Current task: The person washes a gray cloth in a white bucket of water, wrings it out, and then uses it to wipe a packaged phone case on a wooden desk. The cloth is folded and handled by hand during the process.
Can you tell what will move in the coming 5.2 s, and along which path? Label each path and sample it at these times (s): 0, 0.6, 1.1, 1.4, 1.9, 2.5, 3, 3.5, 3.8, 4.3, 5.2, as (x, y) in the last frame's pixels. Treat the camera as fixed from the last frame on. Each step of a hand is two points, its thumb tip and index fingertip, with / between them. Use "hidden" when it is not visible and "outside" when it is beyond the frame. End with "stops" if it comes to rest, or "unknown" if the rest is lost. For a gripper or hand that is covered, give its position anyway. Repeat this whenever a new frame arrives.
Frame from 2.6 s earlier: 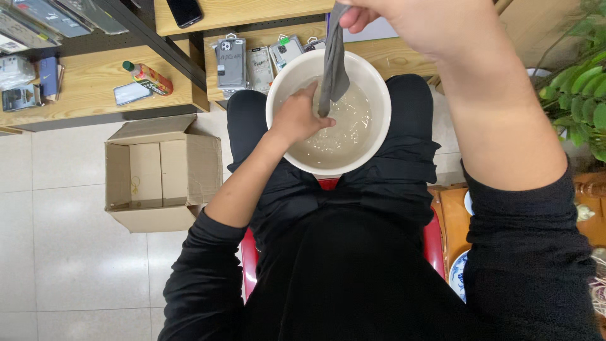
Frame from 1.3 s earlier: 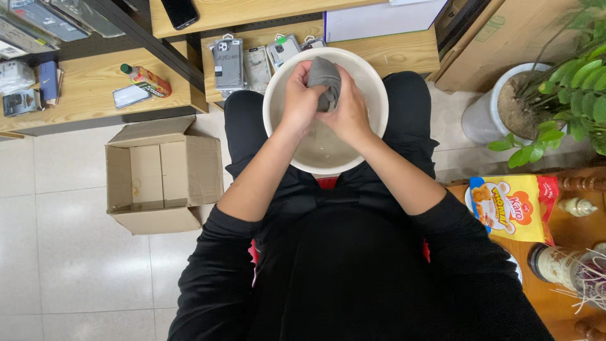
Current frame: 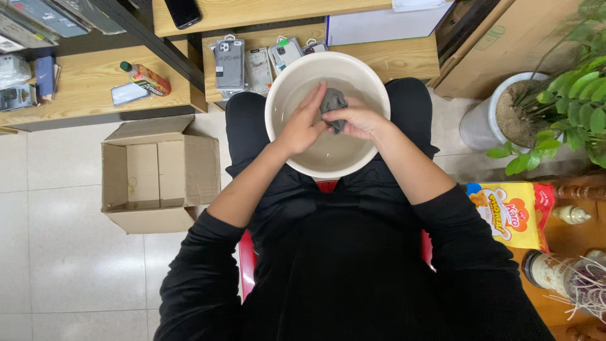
gray cloth: (333, 107) hidden hidden hidden (323, 107) hidden hidden (315, 95) (314, 113) (313, 107) (310, 84)
left hand: (324, 126)/(324, 87) (317, 108)/(321, 104) (316, 117)/(320, 104) (326, 125)/(324, 121) (319, 125)/(320, 97) (320, 103)/(319, 99) (307, 112)/(310, 114) (329, 116)/(319, 112) (323, 128)/(317, 122) (329, 133)/(342, 110) (299, 102)/(304, 102)
right hand: (319, 121)/(320, 112) (312, 136)/(320, 123) (323, 106)/(316, 85) (316, 99)/(315, 93) (323, 126)/(324, 120) (313, 141)/(327, 127) (319, 105)/(319, 102) (320, 82)/(321, 87) (318, 112)/(321, 108) (322, 144)/(327, 137) (319, 91)/(316, 90)

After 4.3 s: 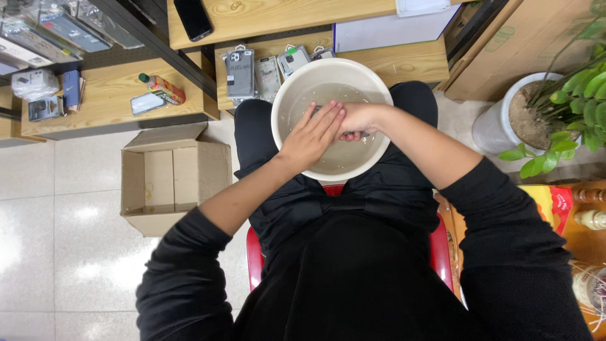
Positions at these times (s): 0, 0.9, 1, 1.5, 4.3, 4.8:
gray cloth: (317, 111) (313, 89) (313, 86) (310, 72) (350, 84) (343, 109)
left hand: (333, 136)/(345, 113) (303, 106)/(309, 106) (304, 105)/(309, 104) (320, 101)/(314, 95) (352, 64)/(368, 61) (340, 68)/(336, 79)
right hand: (328, 147)/(332, 140) (323, 94)/(320, 94) (315, 82)/(316, 81) (314, 70)/(320, 65) (358, 30)/outside (334, 111)/(333, 94)

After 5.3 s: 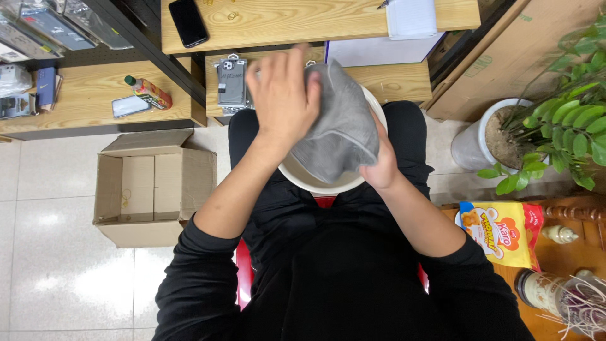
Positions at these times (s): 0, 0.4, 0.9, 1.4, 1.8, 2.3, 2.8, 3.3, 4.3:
gray cloth: (338, 123) (316, 130) (355, 152) (269, 136) (263, 204) (265, 198) (253, 186) (203, 133) (292, 116)
white plastic bucket: (328, 136) (328, 136) (328, 136) (328, 136) (330, 139) (328, 132) (339, 88) (441, 50) (421, 147)
left hand: (320, 84)/(312, 70) (342, 137)/(341, 128) (364, 197)/(341, 131) (242, 121)/(251, 139) (237, 182)/(241, 186) (247, 178)/(251, 181) (234, 167)/(238, 173) (159, 127)/(183, 106) (273, 118)/(270, 119)
right hand: (360, 130)/(341, 121) (312, 133)/(303, 132) (321, 129)/(314, 119) (327, 115)/(321, 101) (351, 106)/(363, 106) (362, 106)/(372, 101) (392, 86)/(402, 82) (504, 56)/(514, 56) (440, 170)/(447, 172)

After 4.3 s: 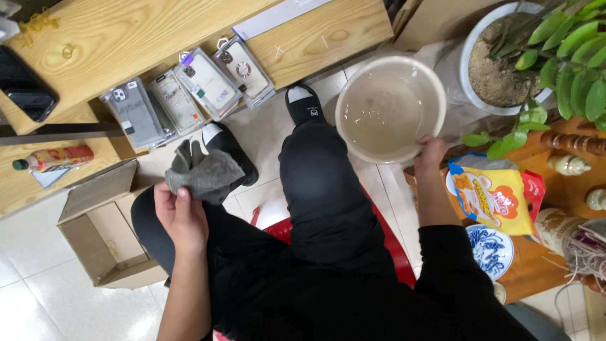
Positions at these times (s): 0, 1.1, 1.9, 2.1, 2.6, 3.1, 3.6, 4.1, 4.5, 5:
gray cloth: (206, 172) (222, 163) (274, 268) (273, 256) (220, 162) (192, 161) (237, 157) (210, 132) (274, 114) (250, 120)
white plastic bucket: (390, 110) (398, 91) (388, 95) stops
left hand: (181, 193)/(180, 191) (214, 187)/(201, 179) (302, 244)/(291, 236) (290, 228)/(287, 222) (239, 135)/(233, 130) (198, 146)/(188, 146) (237, 138)/(234, 127) (206, 278)/(139, 248) (199, 273)/(136, 244) (199, 250)/(135, 219)
right hand: (417, 138)/(427, 137) (417, 113)/(430, 120) (218, 117)/(227, 111) (231, 116)/(241, 110) (346, 226)/(363, 179) (352, 235)/(382, 179) (300, 196)/(300, 151) (216, 136)/(230, 123) (275, 112)/(280, 96) (259, 125)/(265, 111)

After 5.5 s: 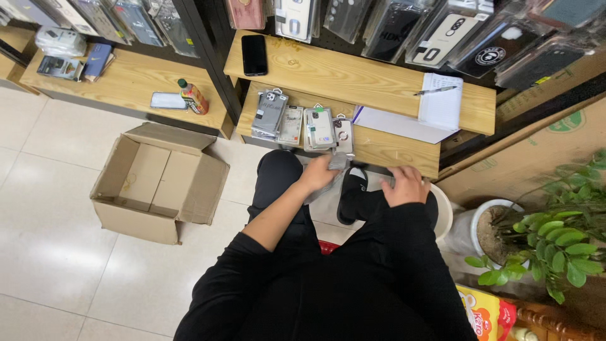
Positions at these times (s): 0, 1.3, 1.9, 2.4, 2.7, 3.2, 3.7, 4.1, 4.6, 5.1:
gray cloth: (335, 167) (357, 134) (364, 96) (340, 109) (349, 111) (361, 98) (374, 114) (373, 112) (368, 110) (352, 119)
left hand: (343, 171)/(342, 160) (355, 143)/(352, 133) (377, 89)/(369, 73) (342, 94)/(346, 86) (349, 98)/(347, 91) (354, 97)/(342, 79) (360, 115)/(350, 97) (353, 104)/(350, 106) (335, 83)/(340, 86) (327, 85)/(341, 82)
right hand: (380, 178)/(390, 166) (334, 160)/(341, 162) (382, 87)/(380, 85) (356, 100)/(359, 103) (362, 105)/(362, 107) (378, 94)/(378, 96) (404, 100)/(403, 104) (400, 100)/(399, 104) (407, 98)/(406, 101) (375, 116)/(373, 110)

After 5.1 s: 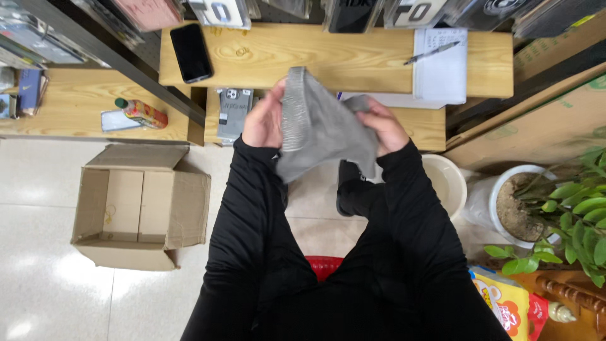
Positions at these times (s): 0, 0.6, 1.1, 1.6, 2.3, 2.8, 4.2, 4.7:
gray cloth: (323, 130) (354, 116) (332, 118) (347, 130) (328, 130) (334, 135) (315, 132) (323, 126)
left hand: (279, 96)/(299, 83) (317, 120)/(315, 92) (266, 82)/(265, 68) (346, 150)/(344, 120) (323, 129)/(315, 123) (329, 123)/(313, 99) (305, 116)/(302, 113) (295, 107)/(290, 98)
right hand: (353, 118)/(350, 108) (401, 88)/(405, 79) (391, 102)/(389, 88) (346, 134)/(340, 106) (337, 151)/(336, 111) (357, 122)/(361, 110) (344, 145)/(348, 141) (354, 139)/(357, 131)

